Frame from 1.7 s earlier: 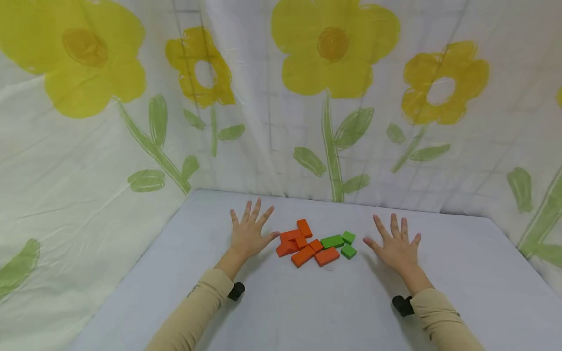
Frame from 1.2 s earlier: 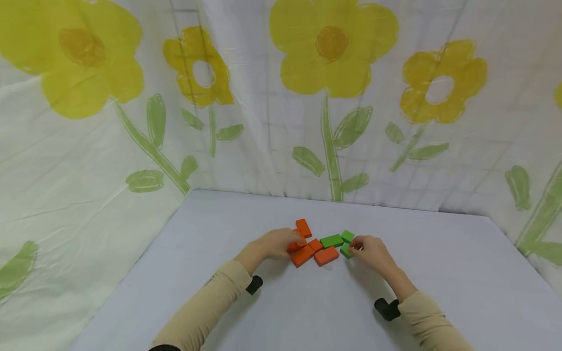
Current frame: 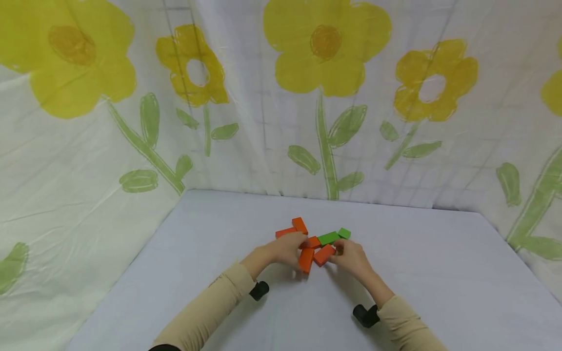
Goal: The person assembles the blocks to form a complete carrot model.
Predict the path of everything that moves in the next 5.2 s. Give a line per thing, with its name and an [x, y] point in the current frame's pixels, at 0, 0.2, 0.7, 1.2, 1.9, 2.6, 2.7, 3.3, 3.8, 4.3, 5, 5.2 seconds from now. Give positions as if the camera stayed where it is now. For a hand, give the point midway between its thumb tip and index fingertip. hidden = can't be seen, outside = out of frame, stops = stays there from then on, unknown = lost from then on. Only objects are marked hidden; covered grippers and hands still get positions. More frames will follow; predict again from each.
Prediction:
orange rectangular block: [306, 259] [300, 271] [300, 277] [300, 277] [304, 278] stops
orange rectangular block: [324, 254] [324, 255] [324, 255] [320, 274] [317, 279] stops
orange rectangular block: [299, 225] [299, 225] [299, 225] [299, 225] [299, 225] [299, 225] [299, 225] [299, 227] [305, 225] [325, 245] [329, 278] [329, 278]
left hand: [303, 263] [299, 272] [298, 276] [295, 271] [298, 272] [298, 274] stops
right hand: [327, 253] [325, 254] [321, 258] [317, 276] [313, 280] [313, 280] [314, 277] [297, 227] [301, 224] [320, 248] [321, 283] [321, 284]

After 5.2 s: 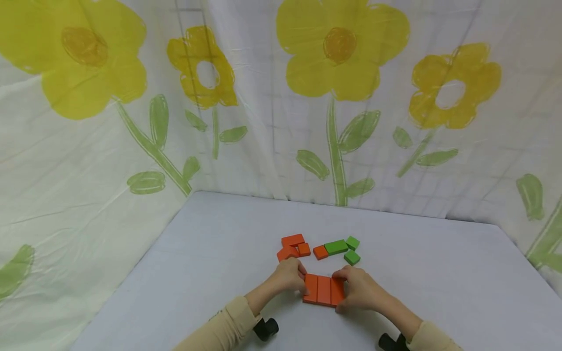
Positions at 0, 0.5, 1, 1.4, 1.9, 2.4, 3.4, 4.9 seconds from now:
small orange square block: [304, 250] [304, 250] [304, 250] [306, 248] [314, 278] [317, 317] [316, 311] [316, 311]
small orange square block: [321, 252] [321, 252] [321, 252] [321, 252] [321, 252] [321, 252] [321, 253] [332, 317]
right hand: [328, 294] [327, 267] [302, 254] [304, 249] [313, 279] [315, 320] [317, 256] [328, 321]

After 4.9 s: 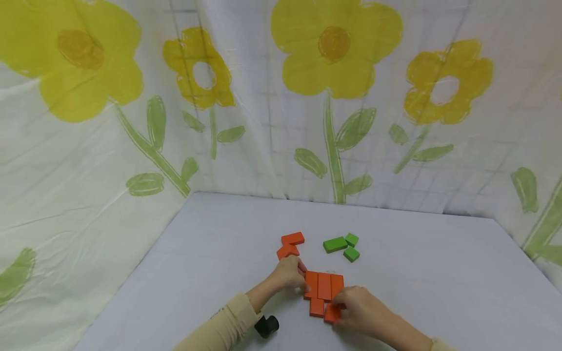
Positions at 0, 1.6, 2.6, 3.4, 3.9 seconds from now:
orange rectangular block: [292, 239] [293, 240] [323, 329] [321, 324] [321, 324]
right hand: [328, 317] [297, 244] [323, 332] [327, 331] [316, 273]

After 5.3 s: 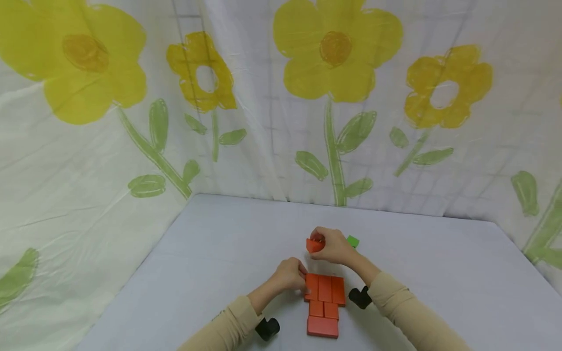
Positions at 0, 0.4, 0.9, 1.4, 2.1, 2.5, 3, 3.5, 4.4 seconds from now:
orange triangular block: [314, 245] [325, 279] [327, 335] [324, 339] stops
green rectangular block: [337, 246] [337, 246] [337, 246] [337, 246] [337, 246] [336, 247] [328, 252] [325, 268] [325, 269]
right hand: [308, 249] [317, 283] [320, 336] [318, 341] [334, 272] [336, 247] [325, 255] [321, 266] [347, 251]

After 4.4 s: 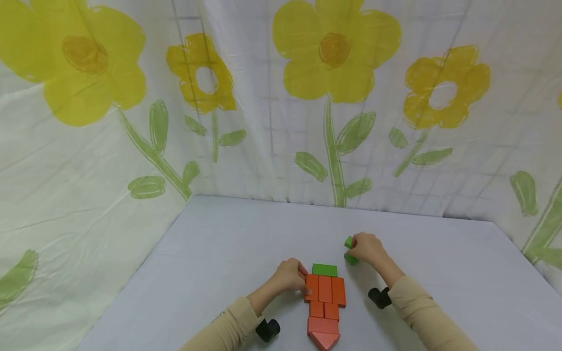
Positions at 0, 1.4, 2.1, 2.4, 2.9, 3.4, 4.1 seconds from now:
small green square block: [351, 257] [310, 259] stops
small green square block: [349, 242] [349, 242] [351, 242] [350, 244] [351, 252] [350, 260] hidden
right hand: [347, 252] [307, 256] [350, 243] [348, 244] [347, 254] [349, 260] unknown

